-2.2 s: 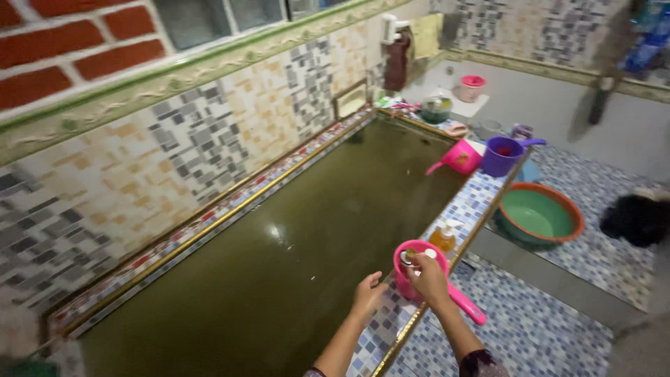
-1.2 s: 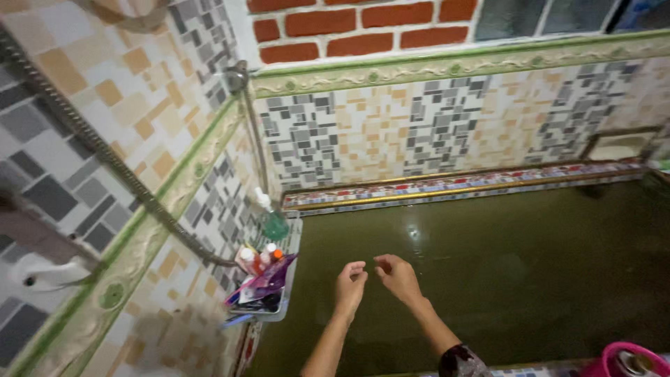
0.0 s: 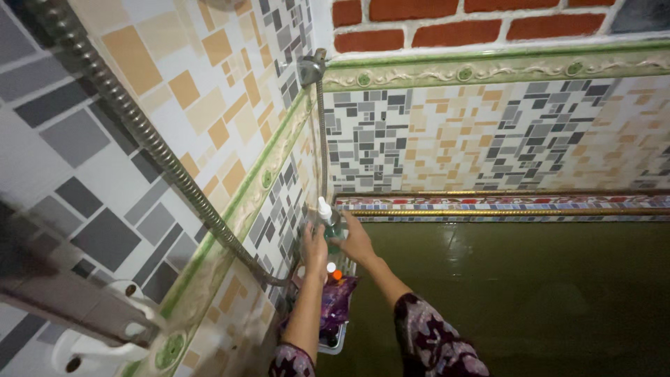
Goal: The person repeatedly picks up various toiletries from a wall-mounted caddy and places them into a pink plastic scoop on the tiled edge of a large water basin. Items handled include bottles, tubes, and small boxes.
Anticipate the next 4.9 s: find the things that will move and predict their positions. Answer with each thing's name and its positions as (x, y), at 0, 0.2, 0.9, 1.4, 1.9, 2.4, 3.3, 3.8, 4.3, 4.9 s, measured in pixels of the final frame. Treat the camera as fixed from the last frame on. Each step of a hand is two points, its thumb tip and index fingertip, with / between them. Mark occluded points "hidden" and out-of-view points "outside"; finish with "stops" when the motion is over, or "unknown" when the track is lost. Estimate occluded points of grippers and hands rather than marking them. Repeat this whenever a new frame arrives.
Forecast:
clear pump bottle of green soap: (331, 226) (328, 227) (342, 228) (415, 245) (508, 317) outside outside outside outside outside
left hand: (321, 226)/(311, 222) (315, 223)/(311, 220) (328, 220)/(329, 212) (426, 268)/(407, 228) (529, 341)/(507, 294) outside outside outside outside (404, 317)/(396, 299)
right hand: (331, 240)/(343, 209) (323, 239)/(331, 204) (344, 221)/(350, 214) (423, 240)/(429, 225) (519, 313)/(531, 302) outside outside outside outside (428, 312)/(428, 298)

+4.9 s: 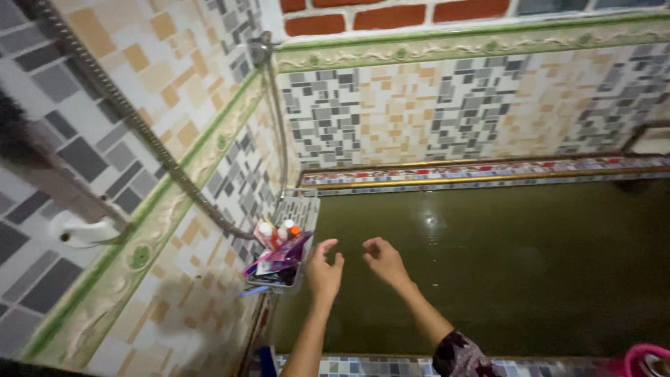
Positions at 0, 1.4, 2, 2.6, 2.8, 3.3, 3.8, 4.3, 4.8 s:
purple detergent sachet: (284, 259) (325, 254) (409, 260) (455, 285) (466, 304) (495, 349) outside outside outside
purple detergent sachet: (288, 254) (334, 249) (417, 257) (498, 297) (512, 320) (535, 372) outside stops
left hand: (340, 255)/(333, 241) (335, 272)/(332, 251) (395, 271)/(393, 265) (451, 281)/(444, 277) (465, 282)/(468, 284) (496, 344)/(492, 327) (519, 376)/(527, 368) outside/(502, 352) (534, 370)/(529, 358)
right hand: (366, 255)/(367, 244) (337, 245)/(333, 245) (425, 252)/(416, 252) (504, 293)/(498, 292) (516, 315)/(509, 314) (534, 368)/(531, 359) outside outside outside/(552, 375)

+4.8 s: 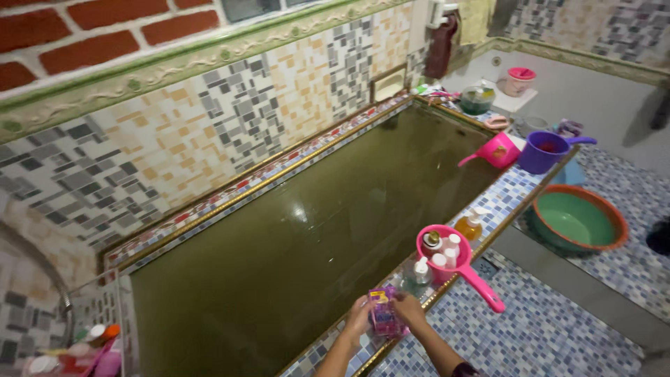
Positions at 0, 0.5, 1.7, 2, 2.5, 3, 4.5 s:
white and green toothpaste tube: (95, 334) (95, 334) (95, 334) (93, 333) (104, 320) (165, 292) (312, 270)
left hand: (378, 294)/(375, 286) (310, 297)/(305, 289) (95, 344)/(77, 341) (102, 344)/(85, 340) (109, 339)/(91, 333) (185, 301)/(167, 301) (300, 253)/(317, 253)
right hand: (389, 293)/(391, 287) (317, 287)/(319, 288) (127, 327)/(123, 309) (104, 336)/(97, 323) (119, 315)/(113, 303) (172, 277)/(170, 272) (316, 278)/(313, 282)

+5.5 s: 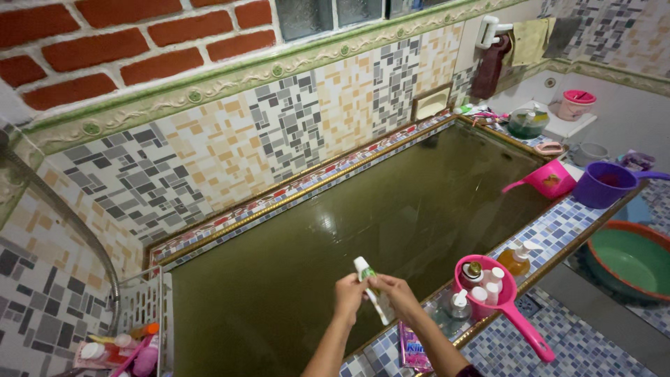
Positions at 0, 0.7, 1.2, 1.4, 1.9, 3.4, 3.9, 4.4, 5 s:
white and green toothpaste tube: (371, 287) (362, 262) (363, 265) (362, 264) (360, 266) (338, 304) (330, 324) (323, 337) (321, 336)
left hand: (368, 278)/(371, 279) (366, 288)/(368, 278) (362, 288)/(362, 289) (361, 288)/(361, 288) (360, 285)/(361, 287) (342, 322)/(344, 322) (330, 339)/(332, 330) (326, 351)/(330, 353) (320, 349)/(322, 346)
right hand: (374, 279)/(366, 280) (371, 290)/(364, 287) (368, 291)/(368, 293) (369, 288)/(369, 288) (367, 286)/(366, 282) (347, 318)/(346, 316) (338, 337)/(340, 336) (334, 347)/(335, 347) (328, 345)/(328, 344)

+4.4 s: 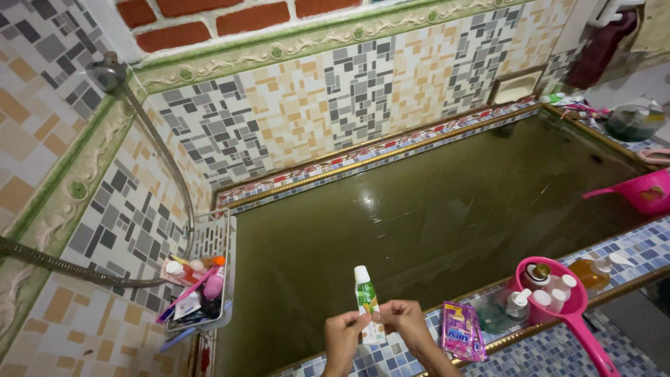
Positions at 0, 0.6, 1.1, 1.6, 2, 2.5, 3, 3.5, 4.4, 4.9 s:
white and green toothpaste tube: (367, 302) (365, 300) (368, 300) (367, 300) (365, 298) (368, 295) (377, 301) (380, 295) (396, 284) (421, 292)
left hand: (368, 315)/(371, 317) (362, 312)/(364, 310) (365, 304)/(366, 301) (364, 306)/(364, 303) (368, 292)/(370, 297) (371, 292)/(374, 296) (381, 305)/(382, 306) (386, 318)/(386, 322) (380, 297)/(390, 306) (402, 313)/(403, 306)
right hand: (375, 314)/(376, 314) (370, 310)/(370, 310) (372, 308)/(375, 311) (371, 307)/(371, 307) (368, 326)/(368, 314) (370, 307)/(368, 326) (378, 292)/(376, 301) (376, 305)/(375, 309) (397, 280)/(393, 282) (431, 278)/(430, 285)

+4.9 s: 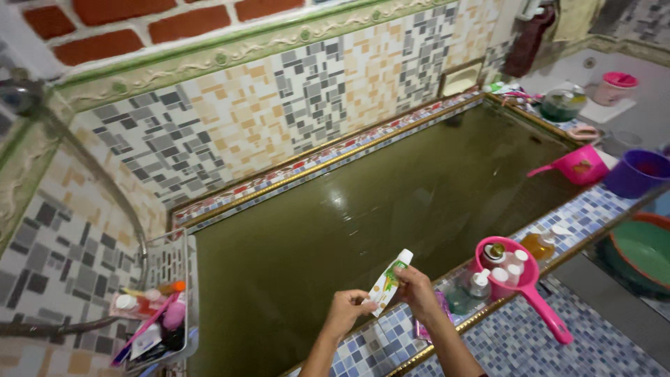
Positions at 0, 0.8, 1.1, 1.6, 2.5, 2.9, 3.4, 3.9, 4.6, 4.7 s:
white and green toothpaste tube: (389, 283) (518, 269) (548, 274) (544, 269) (516, 270) (511, 271) (533, 279) (533, 279) hidden hidden
left hand: (374, 306)/(375, 299) (441, 297)/(444, 287) (456, 287)/(453, 278) (458, 281)/(453, 270) (458, 278)/(452, 270) (446, 282)/(445, 273) (406, 282)/(411, 276) (339, 283)/(342, 276) (236, 311)/(230, 301) (216, 316)/(205, 306)
right hand: (398, 267)/(397, 274) (542, 277)/(541, 272) (554, 280)/(558, 270) (561, 278)/(550, 267) (511, 274)/(511, 273) (509, 283)/(514, 265) (443, 263)/(446, 256) (354, 273)/(353, 266) (252, 304)/(250, 295) (235, 308)/(232, 298)

